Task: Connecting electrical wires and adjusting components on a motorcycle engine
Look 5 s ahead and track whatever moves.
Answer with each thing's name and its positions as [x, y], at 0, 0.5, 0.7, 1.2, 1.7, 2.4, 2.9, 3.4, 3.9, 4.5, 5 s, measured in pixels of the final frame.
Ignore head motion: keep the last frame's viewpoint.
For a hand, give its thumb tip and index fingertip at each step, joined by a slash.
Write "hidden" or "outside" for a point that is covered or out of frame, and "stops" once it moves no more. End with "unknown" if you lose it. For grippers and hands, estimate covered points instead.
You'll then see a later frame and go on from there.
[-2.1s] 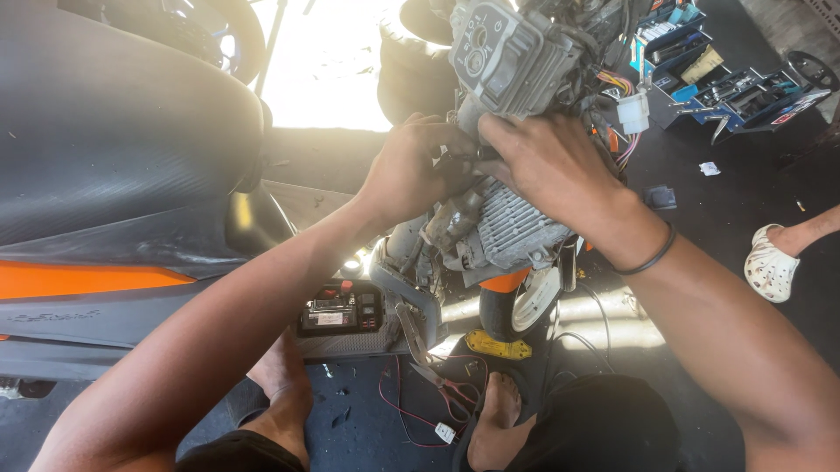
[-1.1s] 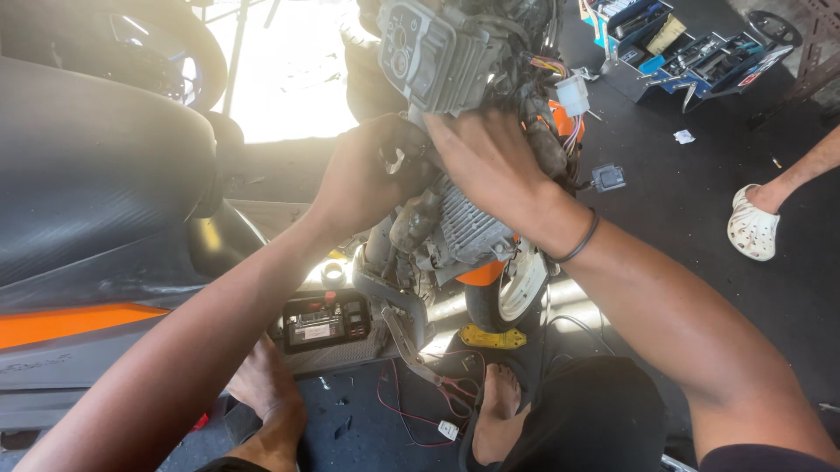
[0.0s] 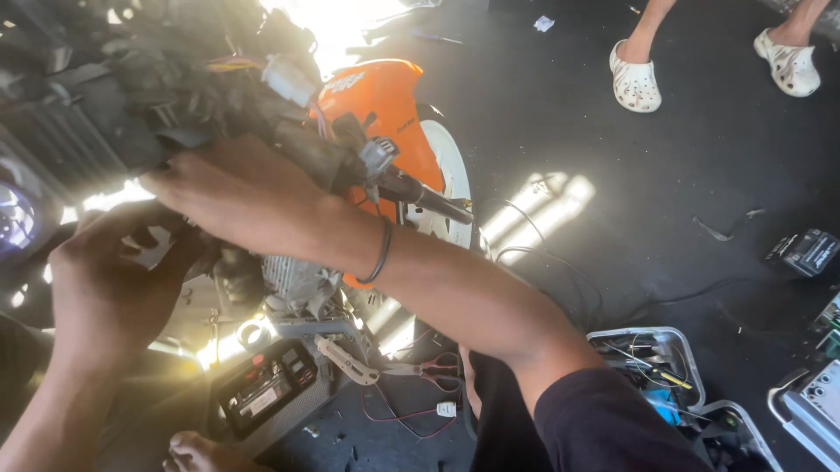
pale gray wire connector with black wires: [151, 245] [138, 254] [113, 261] [135, 242] [133, 245] [144, 247] [141, 249] [144, 250] [144, 250] [155, 234] [153, 237]
left hand: [197, 239]/[179, 234] [188, 234]/[186, 227] [172, 231]/[165, 238] [185, 217]/[195, 217] [194, 218]/[202, 207] [197, 223]/[197, 214] [194, 225]/[200, 217] [196, 226]/[199, 219] [198, 228]/[200, 218] [196, 220]/[192, 205] [188, 229]/[204, 224]
right hand: [217, 187]/[169, 183] [187, 196]/[189, 214] [178, 204]/[174, 215] [239, 177]/[217, 195] [217, 195]/[222, 208] [211, 195]/[203, 203] [210, 195]/[198, 202] [217, 188]/[201, 198] [218, 190]/[205, 200] [209, 188]/[206, 206] [204, 223]/[213, 220]

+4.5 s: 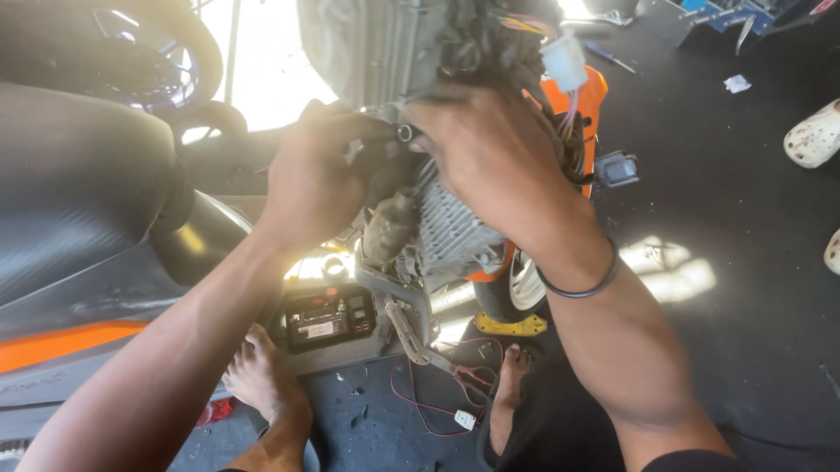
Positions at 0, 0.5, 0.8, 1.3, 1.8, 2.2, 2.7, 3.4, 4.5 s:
pale gray wire connector with black wires: [353, 151] [355, 153] [361, 164] [362, 164] [358, 169] [354, 174] hidden hidden hidden
small black cylindrical part with metal ring: [407, 132] hidden hidden hidden hidden [417, 140] [404, 124] [398, 152] [389, 134]
left hand: [392, 153]/[394, 137] [387, 159]/[403, 160] [387, 172]/[399, 156] [382, 183]/[384, 149] [376, 177]/[390, 155] [379, 153]/[377, 151] [382, 144]/[386, 131] [384, 146]/[384, 159] [394, 154]/[369, 146]
right hand: [432, 131]/[423, 146] [405, 160]/[414, 161] [406, 155]/[372, 117] [391, 145]/[387, 129] [407, 139]/[405, 121] [406, 164]/[408, 132] [399, 138]/[395, 116] [400, 170]/[390, 141] [414, 140]/[414, 141]

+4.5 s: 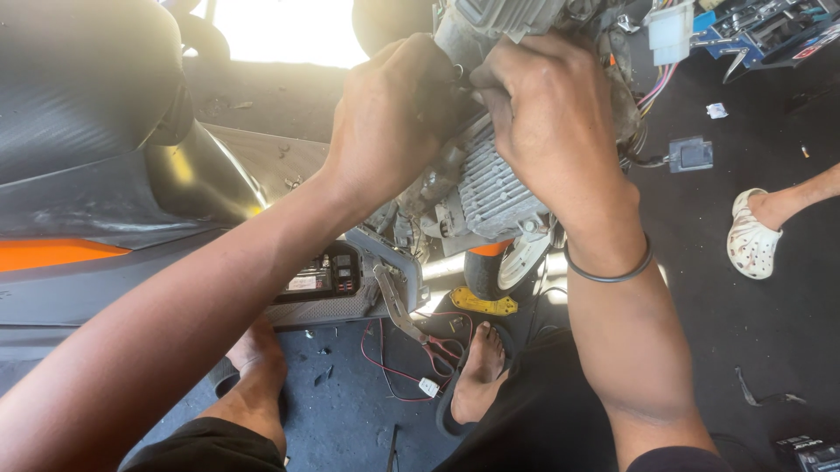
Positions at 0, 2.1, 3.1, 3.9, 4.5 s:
small black cylindrical part with metal ring: [462, 76] hidden [463, 76] [482, 90] [481, 93]
right hand: [486, 89]/[491, 88] [470, 102]/[454, 105] [504, 79]/[467, 53] [468, 114]/[489, 85] [469, 112]/[485, 90]

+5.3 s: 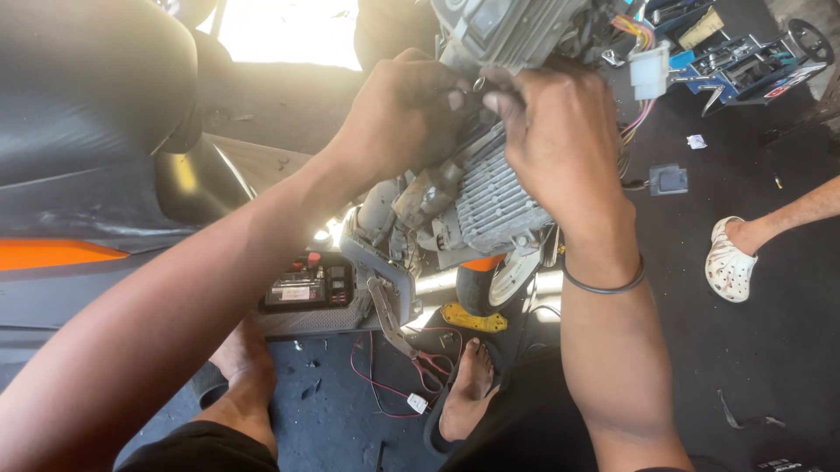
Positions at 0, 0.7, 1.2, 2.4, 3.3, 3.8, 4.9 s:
small black cylindrical part with metal ring: [482, 84] [483, 93] [488, 98] hidden hidden [478, 112] hidden
left hand: [450, 108]/[469, 111] [449, 102]/[469, 97] [461, 99]/[469, 105] [411, 104]/[396, 117] [474, 122]/[478, 122] [458, 124]/[474, 108] [500, 119]/[507, 92]
right hand: [497, 93]/[497, 98] [505, 106]/[506, 119] [473, 110]/[473, 105] [524, 85]/[505, 106] [509, 88]/[498, 95] [477, 132]/[505, 105] [523, 119]/[523, 117]

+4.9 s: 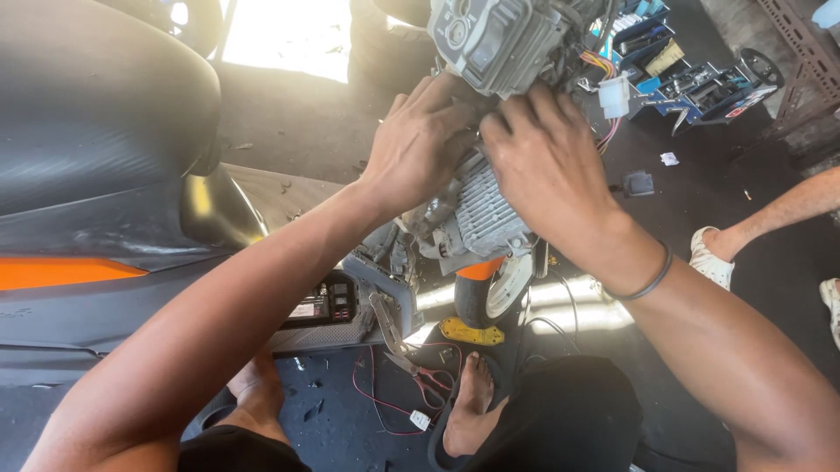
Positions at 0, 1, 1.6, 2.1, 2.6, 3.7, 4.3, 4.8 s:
pale gray wire connector with black wires: hidden hidden hidden hidden [436, 148] [441, 141] [429, 124] [434, 106]
small black cylindrical part with metal ring: hidden hidden hidden [550, 310] [549, 275] hidden hidden hidden
left hand: [483, 135]/[488, 112] [465, 149]/[467, 149] [473, 130]/[465, 120] [472, 130]/[483, 124] [437, 105]/[436, 137] [443, 168]/[460, 124] [428, 149]/[454, 121] [423, 117]/[443, 101]
right hand: [502, 135]/[502, 133] [473, 151]/[518, 151] [519, 250]/[533, 263] [530, 304]/[544, 319] [537, 290]/[518, 271] [483, 171]/[488, 115] [452, 149]/[489, 132] [461, 138]/[487, 127]

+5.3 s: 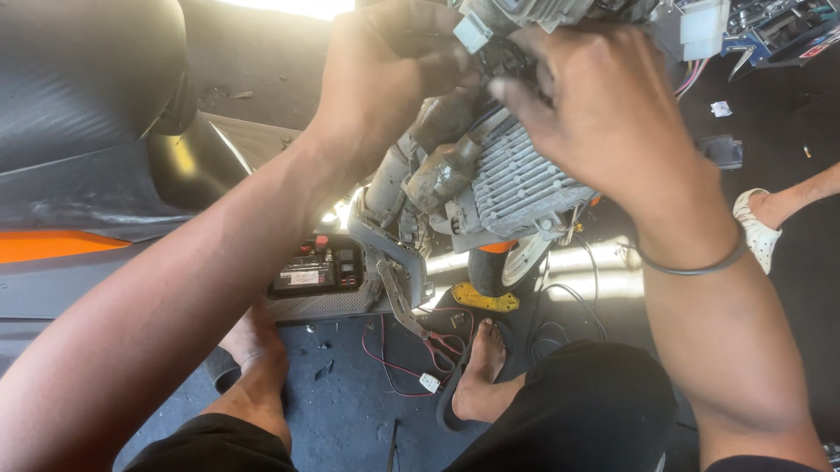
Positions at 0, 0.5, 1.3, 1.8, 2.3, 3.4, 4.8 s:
pale gray wire connector with black wires: [472, 31] [473, 49] [467, 43] [462, 37] [461, 32] [470, 69] [470, 69]
small black cylindrical part with metal ring: hidden hidden hidden hidden hidden [492, 303] [517, 269]
left hand: [466, 62]/[476, 42] [471, 83]/[501, 34] [474, 68]/[481, 7] [470, 66]/[486, 39] [485, 52]/[493, 26] [498, 317]/[509, 280] [518, 263]/[504, 274]
right hand: [502, 86]/[525, 78] [515, 61]/[533, 70] [513, 51]/[535, 61] [501, 69]/[506, 40] [507, 51]/[538, 51] [524, 264]/[463, 274] [527, 277]/[516, 237]

